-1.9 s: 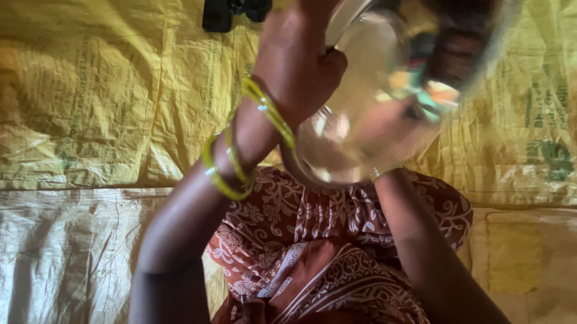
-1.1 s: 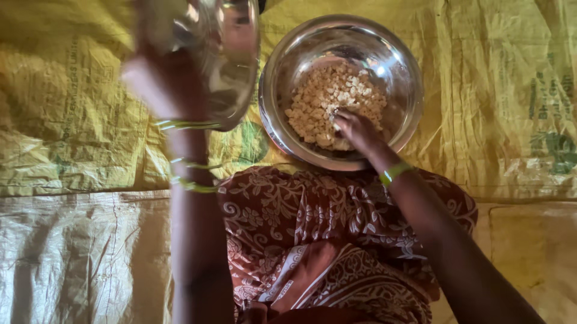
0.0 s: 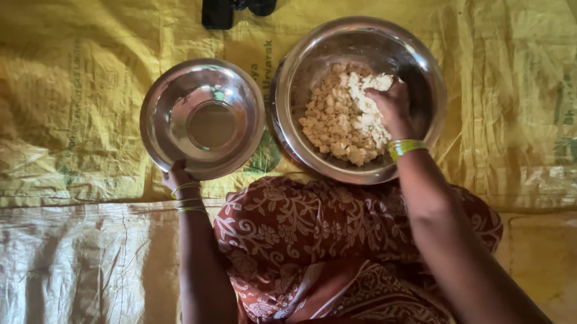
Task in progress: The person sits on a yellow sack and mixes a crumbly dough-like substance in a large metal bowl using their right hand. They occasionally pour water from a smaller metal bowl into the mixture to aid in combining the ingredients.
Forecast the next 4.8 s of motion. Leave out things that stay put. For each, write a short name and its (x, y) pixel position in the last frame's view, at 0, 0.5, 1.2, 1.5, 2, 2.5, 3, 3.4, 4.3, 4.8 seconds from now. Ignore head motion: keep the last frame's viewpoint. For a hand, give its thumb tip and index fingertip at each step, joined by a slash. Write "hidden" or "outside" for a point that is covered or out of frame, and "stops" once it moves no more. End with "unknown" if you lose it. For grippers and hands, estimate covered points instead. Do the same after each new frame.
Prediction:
crumbly dough: (347, 114) (344, 115) (344, 122) (346, 122) (344, 128) (345, 123) (341, 127) (342, 124) stops
left hand: (182, 159)/(172, 157) (266, 102)/(235, 80) (293, 108)/(269, 71) (290, 103)/(270, 68) (287, 97)/(275, 71) (284, 91)/(278, 72) (283, 91)/(277, 73) stops
right hand: (364, 93)/(372, 77) (364, 91)/(367, 84) (370, 97)/(373, 96) (376, 100)/(380, 96) (331, 92)/(333, 75) (331, 153)/(328, 137) (351, 87)/(357, 86) (371, 99)/(375, 97) (370, 116)/(375, 114) (359, 112)/(366, 113)

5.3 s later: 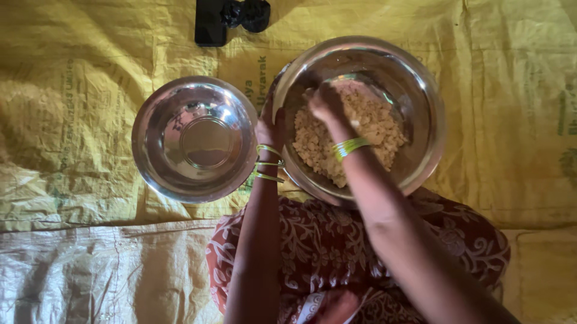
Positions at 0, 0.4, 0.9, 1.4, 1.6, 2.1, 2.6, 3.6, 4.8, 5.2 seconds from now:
crumbly dough: (350, 132) (354, 130) (355, 132) (350, 134) (349, 128) (347, 137) (341, 134) (353, 121) (361, 118) (358, 124)
left hand: (282, 108)/(269, 90) (282, 108)/(270, 89) (289, 113)/(271, 88) (292, 109)/(271, 86) (297, 129)/(260, 97) (297, 142)/(254, 113) (296, 150)/(260, 125) (293, 123)/(274, 99) (292, 117)/(273, 94) (295, 116)/(273, 94)
right hand: (306, 89)/(324, 86) (302, 158)/(304, 150) (331, 168)/(322, 151) (374, 69)/(374, 79) (376, 71)/(381, 89) (362, 113)/(370, 97) (335, 131)/(337, 117) (333, 173)/(321, 158) (346, 165)/(360, 145) (376, 127)/(382, 119)

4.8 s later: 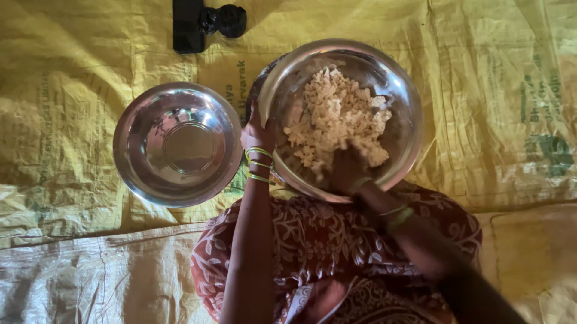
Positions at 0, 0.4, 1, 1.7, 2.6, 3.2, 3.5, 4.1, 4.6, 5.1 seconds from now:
small steel bowl: (178, 144) (178, 144) (178, 144) (178, 144) (181, 143) (176, 139) (167, 120) (314, 83) (319, 81) (296, 79)
crumbly dough: (337, 119) (334, 124) (341, 115) (337, 117) (335, 120) (337, 118) (336, 117) (344, 137) (337, 117) (335, 113)
left hand: (272, 120)/(252, 99) (274, 119)/(252, 99) (277, 124)/(254, 114) (277, 125)/(252, 111) (256, 140)/(239, 142) (204, 154)/(213, 157) (187, 145)/(188, 150) (227, 85)/(219, 79) (253, 105)/(252, 85) (265, 116)/(260, 95)
right hand: (326, 165)/(339, 145) (351, 126)/(356, 119) (306, 122)/(309, 104) (344, 153)/(343, 156) (342, 120)/(346, 115) (355, 114)/(356, 123) (351, 128)/(358, 127) (344, 145)/(353, 125) stops

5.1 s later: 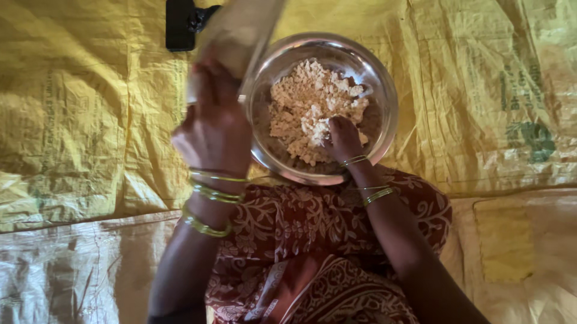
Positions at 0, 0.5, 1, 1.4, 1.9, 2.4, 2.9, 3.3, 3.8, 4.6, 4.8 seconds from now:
small steel bowl: (236, 45) (236, 60) (270, 85) (187, 58) (168, 87) (172, 111) (181, 115) (183, 121) stops
crumbly dough: (316, 110) (317, 110) (357, 118) (327, 110) (320, 116) (322, 113) (322, 117) (325, 115) (320, 119) (327, 123) (325, 125)
left hand: (224, 88)/(218, 69) (203, 84)/(199, 76) (195, 100)/(196, 97) (167, 121)/(158, 119) (173, 141)/(168, 152) (181, 149)/(184, 158) (183, 151)/(189, 161) (183, 158)/(197, 159) (257, 135)/(234, 133) (271, 133)/(247, 117) (271, 132)/(247, 115)
right hand: (325, 139)/(330, 123) (326, 139)/(329, 123) (315, 142)/(317, 122) (312, 138)/(304, 125) (319, 106)/(324, 96) (324, 152)/(307, 136) (306, 117)/(319, 103) (304, 141)/(297, 128) (318, 116)/(325, 91) (342, 91)/(346, 80) (323, 85)/(323, 77)

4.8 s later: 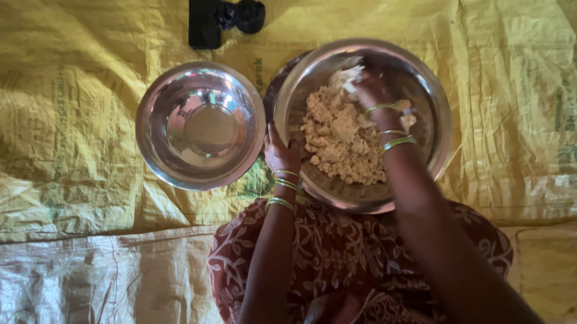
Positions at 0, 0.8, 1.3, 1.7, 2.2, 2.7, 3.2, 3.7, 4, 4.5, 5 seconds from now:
crumbly dough: (348, 131) (355, 134) (350, 140) (351, 139) (351, 139) (354, 138) (354, 139) (350, 139) (349, 140) (349, 141) (344, 144)
right hand: (350, 87)/(350, 78) (343, 173)/(339, 152) (352, 127)/(356, 121) (344, 128)/(354, 122) (359, 139)/(364, 135) (359, 149)/(363, 143) (366, 150)/(369, 147) (391, 134)/(379, 130) (383, 138)/(380, 130) (375, 119)/(406, 106) (322, 116)/(335, 96)

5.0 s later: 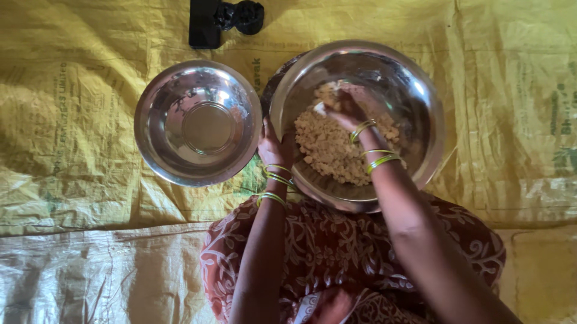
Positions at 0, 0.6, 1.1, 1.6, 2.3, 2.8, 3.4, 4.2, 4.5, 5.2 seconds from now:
crumbly dough: (341, 140) (348, 136) (342, 142) (343, 140) (352, 138) (354, 138) (344, 141) (350, 143) (348, 140) (344, 134)
left hand: (288, 133)/(264, 115) (283, 132)/(267, 114) (286, 132)/(267, 113) (286, 132)/(267, 113) (286, 131)/(267, 113) (288, 133)/(268, 115) (288, 131)/(269, 114) (287, 131)/(268, 114) (286, 131)/(266, 114) (314, 194)/(277, 179)
right hand: (319, 111)/(333, 92) (332, 167)/(322, 163) (380, 127)/(379, 127) (351, 125)/(358, 112) (321, 168)/(307, 154) (316, 144)/(318, 127) (329, 138)/(334, 120) (366, 120)/(372, 119) (375, 126)/(376, 114) (373, 137)/(383, 122)

